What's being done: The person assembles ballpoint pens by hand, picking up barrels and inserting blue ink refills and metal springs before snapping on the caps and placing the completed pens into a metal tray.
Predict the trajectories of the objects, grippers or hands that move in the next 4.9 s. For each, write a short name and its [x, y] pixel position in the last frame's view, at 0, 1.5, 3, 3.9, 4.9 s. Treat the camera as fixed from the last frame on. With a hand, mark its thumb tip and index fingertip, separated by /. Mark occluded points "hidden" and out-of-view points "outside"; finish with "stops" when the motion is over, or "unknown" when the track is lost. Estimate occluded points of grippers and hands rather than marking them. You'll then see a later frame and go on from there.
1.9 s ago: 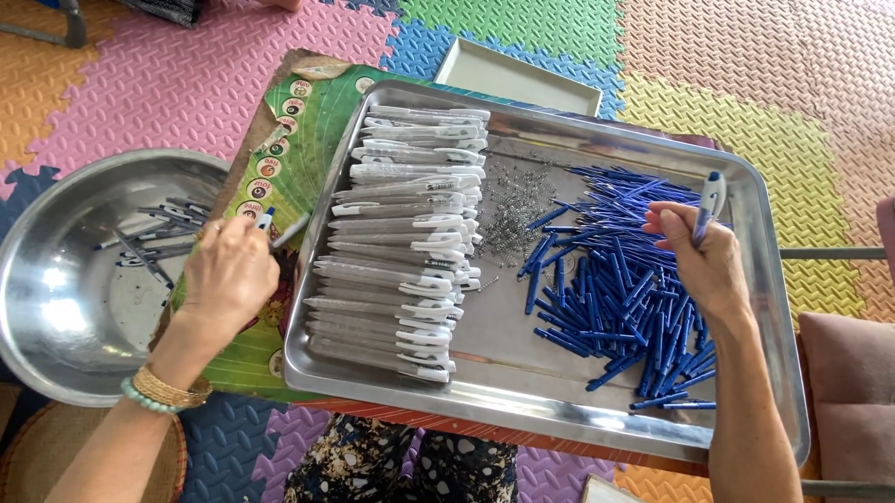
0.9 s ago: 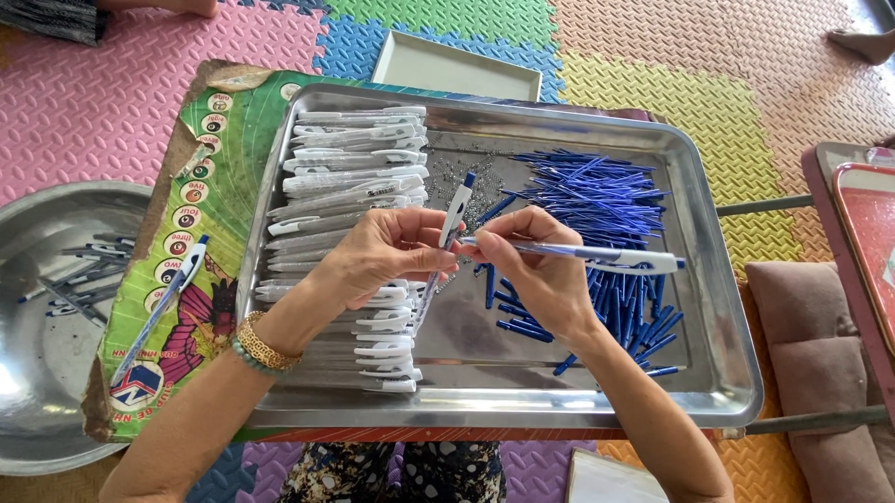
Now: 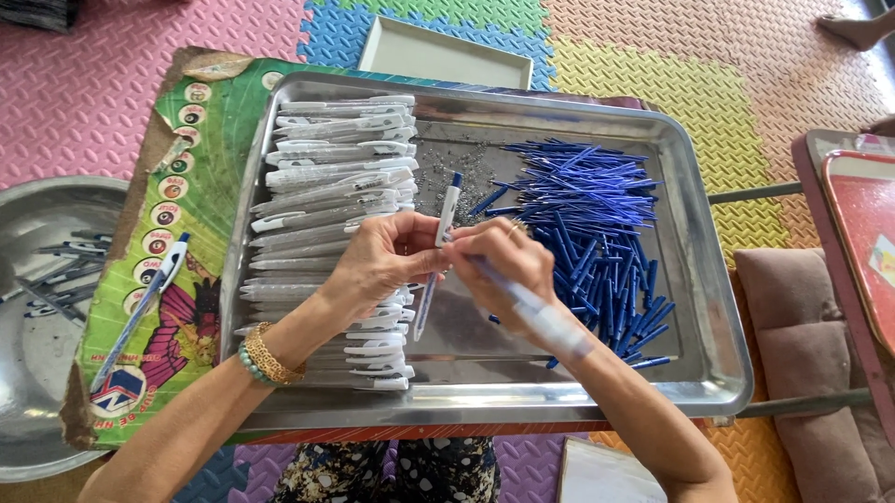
white and blue pen with barcode label: [524, 300] [578, 178] [665, 162] [596, 240] [563, 264]
white and blue retractable pen: [438, 254] [429, 169] hidden hidden hidden
white and blue retractable pen: [141, 312] [141, 312] [141, 312] [353, 228] [442, 255]
left hand: [459, 259]/[452, 230] [495, 224]/[494, 219] [279, 364]/[288, 337] [365, 235]/[367, 216] [461, 268]/[464, 225]
right hand: [452, 248]/[458, 250] [538, 209]/[508, 212] [652, 163]/[654, 168] [501, 229]/[506, 216] [470, 242]/[478, 239]

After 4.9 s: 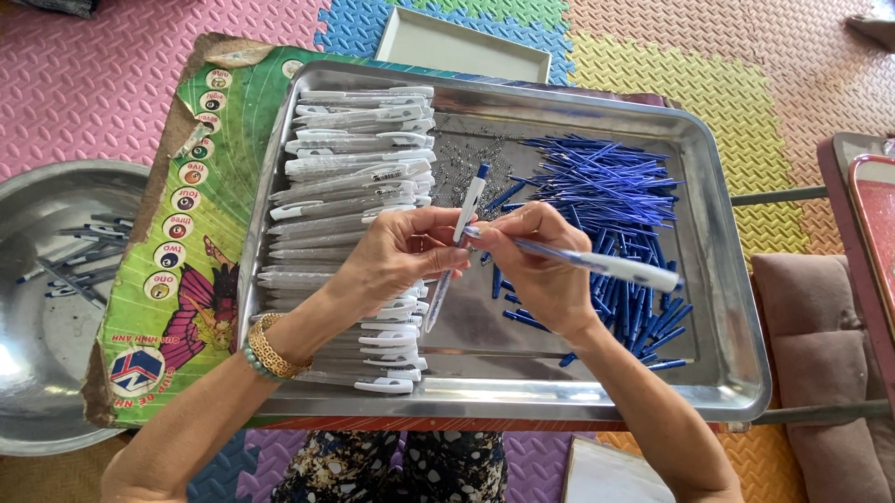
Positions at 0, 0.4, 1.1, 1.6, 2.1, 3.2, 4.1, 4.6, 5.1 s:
white and blue pen with barcode label: [576, 260] [584, 255] [588, 251] [580, 273] [621, 253] [642, 153] [653, 143] [719, 136] [720, 139]
white and blue retractable pen: [456, 246] [460, 251] [463, 250] [459, 251] [463, 269] [478, 259] [351, 205] hidden hidden
left hand: [473, 260]/[476, 218] [474, 258]/[484, 221] [473, 259]/[483, 222] [474, 264]/[475, 224] [481, 282]/[494, 246] [471, 275]/[508, 239] [344, 212]/[358, 198] [378, 226]/[381, 174] [71, 204]/[41, 172]
right hand: [482, 235]/[491, 232] [502, 232]/[508, 235] [507, 228]/[514, 232] [486, 236]/[502, 241] [543, 207]/[527, 194] [594, 184]/[574, 189] [604, 156]/[587, 162] [677, 146]/[665, 146] [692, 156]/[690, 141]

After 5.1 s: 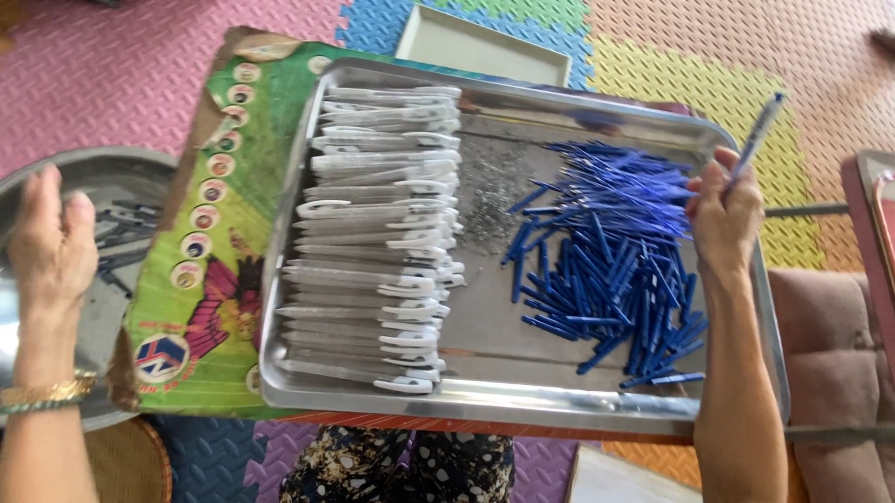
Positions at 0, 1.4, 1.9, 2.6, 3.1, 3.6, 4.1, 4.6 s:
white and blue pen with barcode label: [748, 151] [845, 325] [832, 305] [820, 274] [789, 231] [752, 211] [742, 211] [589, 199]
bunch of white and blue pens: [119, 240] [98, 322] [109, 311] [149, 265] [283, 294] [285, 277] stops
white and blue retractable pen: hidden hidden hidden hidden hidden [257, 269] [252, 286] [470, 314]
left hand: [88, 200]/[59, 167] [139, 283]/[39, 296] [129, 315]/[95, 320] [205, 270]/[197, 272] [296, 249]/[275, 230] [254, 262]/[262, 244] [239, 254]/[261, 207] [492, 293]/[514, 276]
right hand: [717, 167]/[715, 152] [838, 298]/[818, 287] [825, 278]/[806, 268] [799, 247]/[782, 242] [750, 220]/[727, 218] [710, 212]/[667, 236] [722, 197]/[674, 208] [528, 233]/[514, 243]

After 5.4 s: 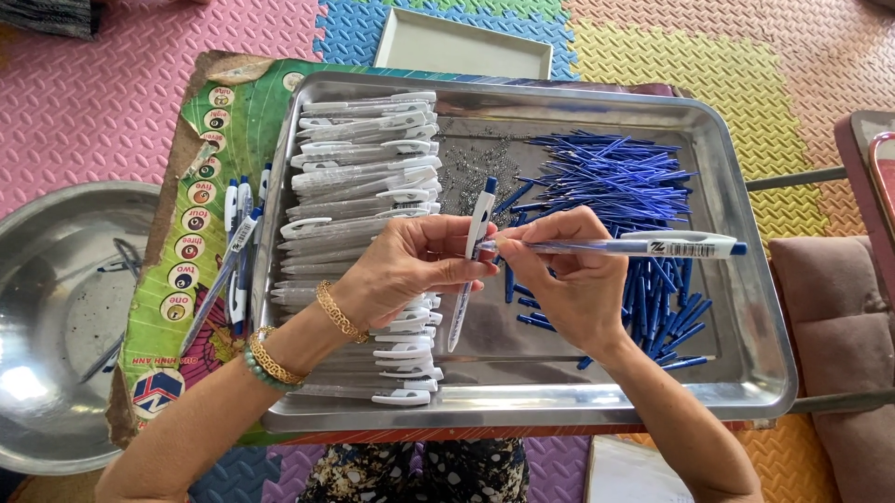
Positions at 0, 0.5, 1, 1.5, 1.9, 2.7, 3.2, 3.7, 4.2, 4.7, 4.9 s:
white and blue pen with barcode label: [615, 247] [541, 337] [603, 265] [564, 329] [617, 178] [634, 170] [559, 180] [693, 126] [655, 146] [668, 137] [667, 136]
white and blue retractable pen: [471, 263] [467, 261] [466, 265] [472, 263] [494, 295] [487, 240] [434, 143] [458, 194] [359, 114] hidden hidden
left hand: [485, 272]/[493, 231] [487, 263]/[484, 227] [487, 267]/[489, 233] [491, 262]/[493, 230] [515, 301]/[535, 261] [499, 245]/[518, 232] [454, 168]/[469, 165] [504, 213]/[500, 189] [407, 147]/[416, 121] [343, 145]/[343, 99] [341, 158]/[351, 140]
right hand: [497, 249]/[515, 242] [481, 268]/[486, 279] [488, 252]/[504, 246] [497, 266]/[500, 275] [569, 204]/[551, 222] [608, 185]/[585, 185] [563, 187]/[563, 182] [659, 144]/[638, 160] [643, 161]/[648, 189] [648, 151]/[632, 169] [646, 151]/[630, 169]

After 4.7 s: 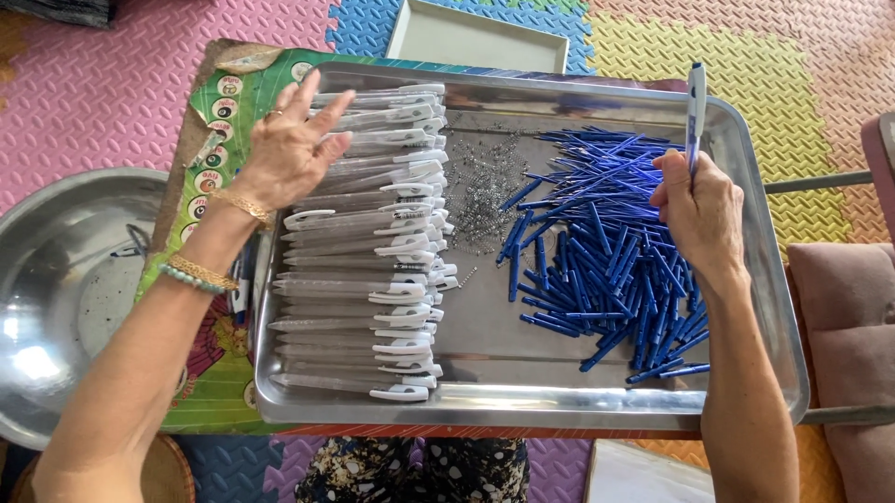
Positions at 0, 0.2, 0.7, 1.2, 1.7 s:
white and blue pen with barcode label: [694, 137] [693, 136] [687, 139] [706, 137] [682, 180]
white and blue retractable pen: [239, 264] [239, 264] [239, 264] [239, 264] [227, 220]
left hand: [357, 138]/[358, 91] [355, 151]/[366, 133] [366, 136]/[364, 102] [249, 257]/[227, 229] [250, 237]/[253, 211]
right hand: [672, 152]/[654, 170] [670, 151]/[652, 170] [666, 154]/[646, 172] [688, 153]/[641, 195] [610, 186]/[599, 199]

